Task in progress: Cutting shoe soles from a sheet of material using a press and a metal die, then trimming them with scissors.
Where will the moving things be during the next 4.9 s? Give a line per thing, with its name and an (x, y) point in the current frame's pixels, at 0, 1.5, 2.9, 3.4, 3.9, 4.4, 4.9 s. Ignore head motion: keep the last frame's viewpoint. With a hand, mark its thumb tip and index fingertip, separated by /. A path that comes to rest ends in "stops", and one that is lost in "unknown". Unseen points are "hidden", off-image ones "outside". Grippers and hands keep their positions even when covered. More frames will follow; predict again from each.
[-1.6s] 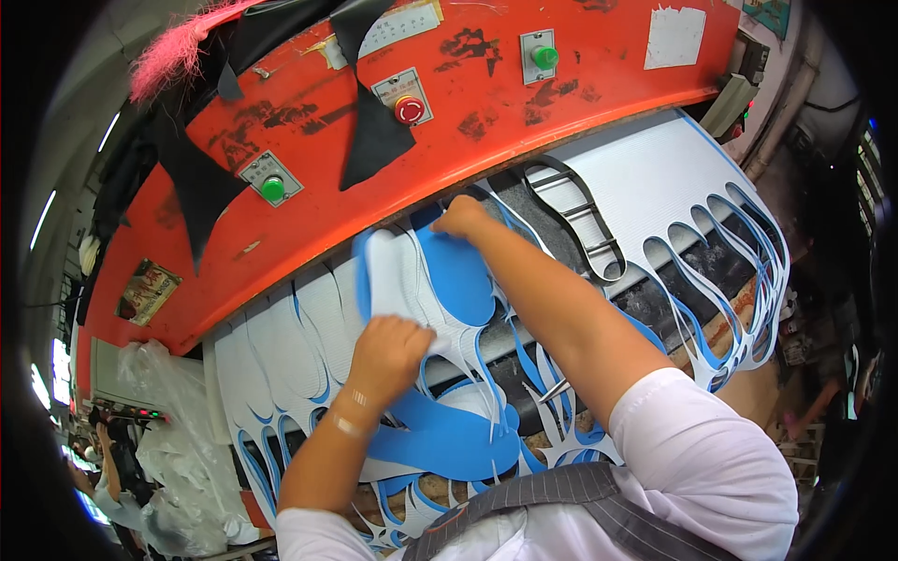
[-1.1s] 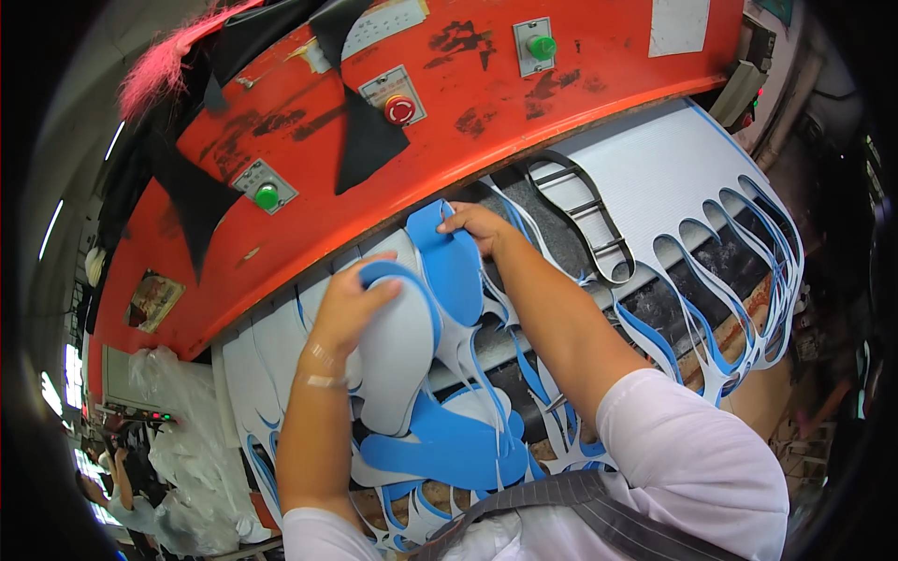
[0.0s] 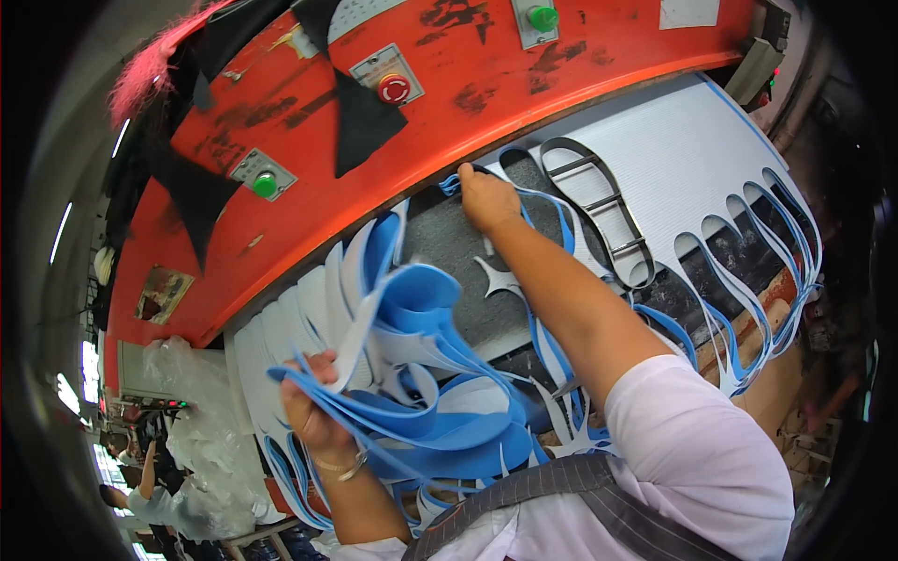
blue and white cut soles: (382, 418) (457, 285) (457, 427) stops
white textured sole: hidden hidden (389, 306) (361, 318) (348, 320) (369, 327) (386, 322)
blue sole: hidden hidden (453, 334) (449, 330) (424, 330) (407, 352) (425, 362)
white and blue die-cut sheet: (512, 288) (519, 308) (519, 308) (516, 300) (510, 305) (494, 334) (494, 334)
left hand: (283, 376)/(309, 385) (304, 348)/(305, 330) (378, 307)/(354, 288) (359, 315)/(356, 297) (340, 332)/(343, 311) (365, 345)/(351, 328) (372, 341)/(375, 313)
right hand: (470, 183)/(471, 180) (512, 342)/(500, 322) (397, 274)/(391, 263) (404, 235)/(398, 249) (380, 229)/(380, 243) (346, 261)/(354, 270) (384, 314)/(381, 300)

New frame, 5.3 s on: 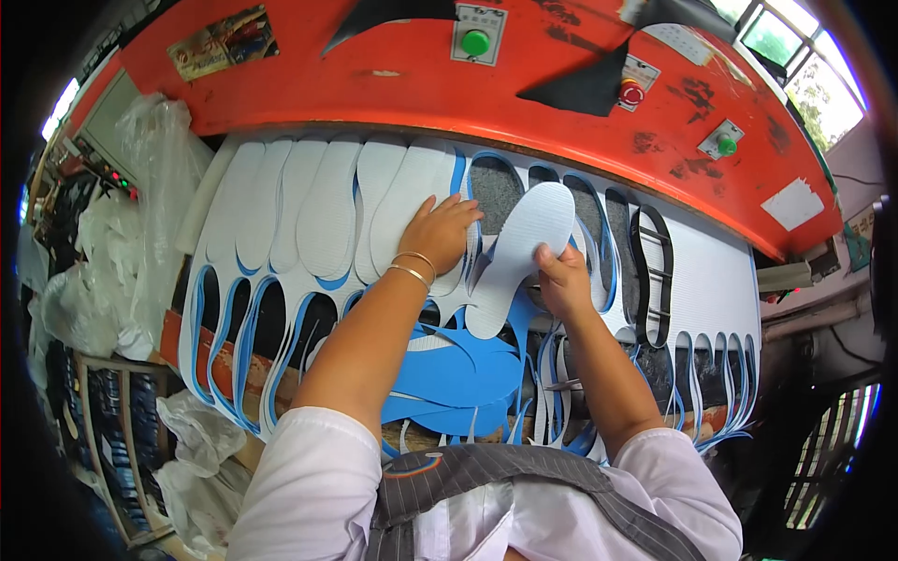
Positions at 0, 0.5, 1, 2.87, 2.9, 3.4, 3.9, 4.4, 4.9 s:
orange-handled scissors: (564, 384) (564, 384) (564, 384) (609, 364) (613, 363) (634, 325) (671, 411) (669, 379) (631, 375)
white textured sole: (519, 255) (518, 271) (489, 214) (394, 346) (393, 347) (383, 341) (377, 343) (385, 247) (385, 247)
blue sole: (502, 273) (467, 272) (520, 184) (513, 203) (510, 202) (467, 197) (476, 200) (538, 233) (538, 233)
left hand: (460, 225)/(476, 211) (455, 236)/(473, 222) (514, 234)/(493, 215) (502, 192)/(501, 186) (500, 191)/(500, 186) (472, 190)/(474, 187) (477, 195)/(459, 189) (581, 312)/(582, 306) (601, 456)/(602, 458)
right hand: (536, 245)/(525, 232) (545, 260)/(539, 247) (526, 214)/(520, 193) (631, 377)/(637, 359) (634, 377)/(642, 358) (649, 367)/(662, 348) (684, 448)/(691, 443) (679, 376)/(666, 376) (643, 390)/(649, 385)

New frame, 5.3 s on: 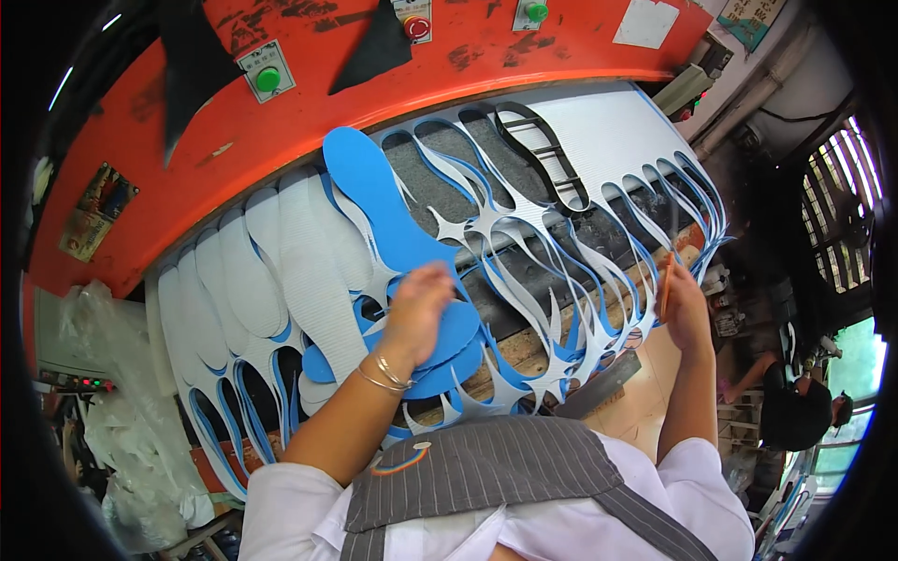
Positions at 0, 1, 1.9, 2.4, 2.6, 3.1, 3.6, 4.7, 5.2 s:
orange-handled scissors: (669, 264) (478, 295) (406, 310) (402, 318) (396, 314) (383, 296) (403, 288) (411, 243) (403, 231)
blue sole: (379, 201) (366, 203) (322, 215) (311, 222) (312, 222) (309, 223) (314, 220) (333, 197) (344, 193)
left hand: (454, 291)/(456, 277) (397, 262)/(404, 261) (380, 264)/(386, 285) (369, 262)/(385, 285) (373, 261)/(380, 284) (372, 264)/(378, 287) (376, 263)/(382, 280) (387, 253)/(394, 260) (391, 251)/(402, 250)
right hand: (659, 277)/(658, 271) (473, 262)/(470, 333) (385, 295)/(405, 339) (374, 308)/(409, 331) (371, 307)/(406, 332) (365, 276)/(389, 320) (379, 275)/(412, 316) (388, 229)/(419, 275) (382, 214)/(408, 267)

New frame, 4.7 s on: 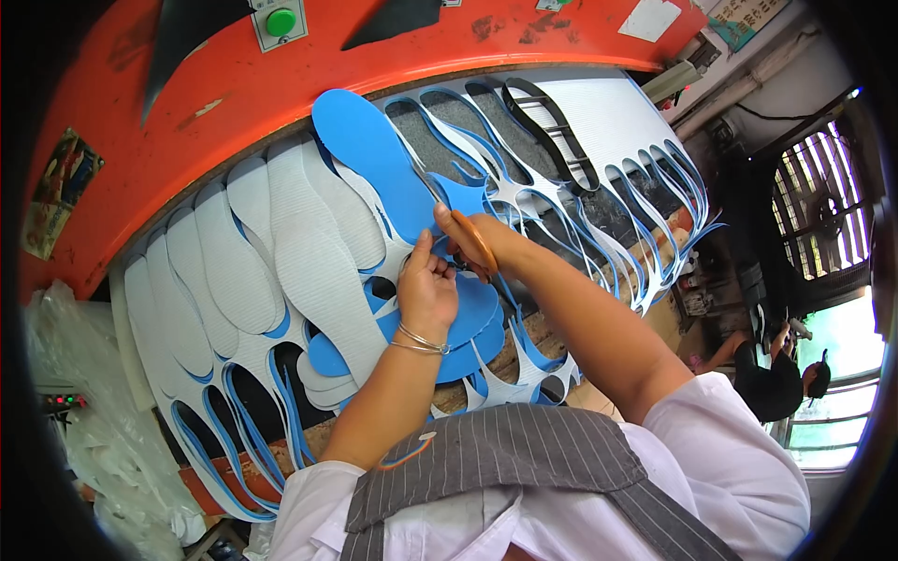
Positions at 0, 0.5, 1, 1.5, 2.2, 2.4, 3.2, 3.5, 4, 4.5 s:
orange-handled scissors: (455, 222) (443, 208) (444, 192) (474, 178) (477, 200) (451, 194) (413, 123) (445, 162) (449, 186) (478, 181)
blue sole: (379, 161) (383, 159) (395, 152) (405, 145) (403, 175) (375, 162) (409, 164) (390, 123) (400, 144) (403, 135)
left hand: (424, 233)/(430, 241) (427, 231)/(437, 230) (439, 220)/(446, 226) (450, 239)/(457, 244) (398, 179)/(416, 168) (371, 186)/(393, 179) (396, 132)/(405, 122) (432, 165)/(430, 139) (422, 250)/(418, 239) (445, 233)/(426, 203)
right hand: (434, 205)/(458, 258) (423, 187)/(443, 249) (424, 169)/(447, 230) (452, 214)/(455, 205) (464, 226)/(463, 209) (440, 221)/(439, 197) (405, 125)/(397, 150) (428, 195)/(432, 190) (425, 193)/(417, 197) (448, 197)/(448, 197)

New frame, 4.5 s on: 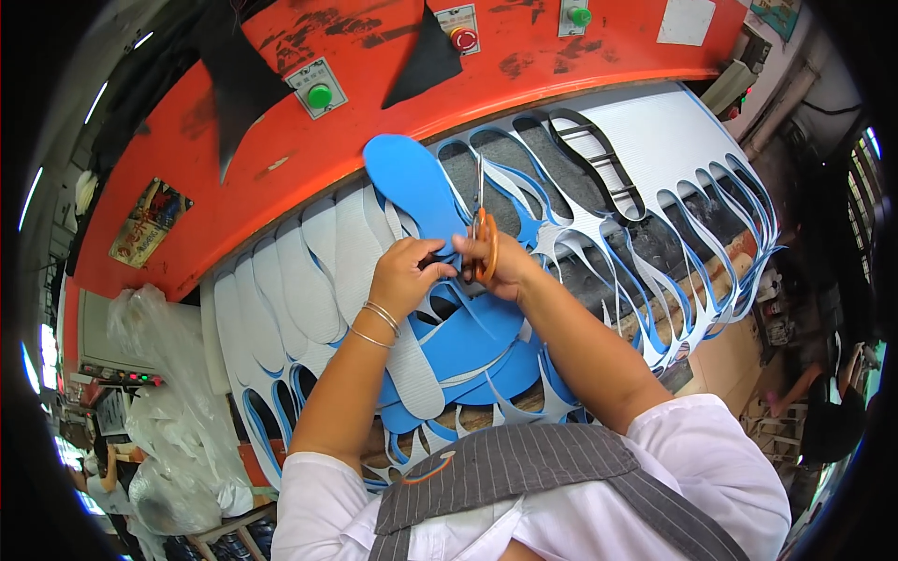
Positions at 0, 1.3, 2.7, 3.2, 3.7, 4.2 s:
orange-handled scissors: (483, 227) (480, 228) (434, 211) (560, 211) (714, 223) (553, 295)
blue sole: (418, 194) (412, 196) (399, 238) (639, 302) (657, 248) (233, 333)
left hand: (453, 270)/(440, 246) (438, 255)/(435, 247) (413, 262)/(416, 250) (425, 256)/(427, 231) (626, 281)/(665, 253) (258, 322)/(266, 316)
right hand: (454, 242)/(460, 240) (459, 235)/(485, 230) (417, 233)/(425, 223) (690, 275)/(660, 263) (697, 225)/(686, 215) (533, 313)/(548, 299)

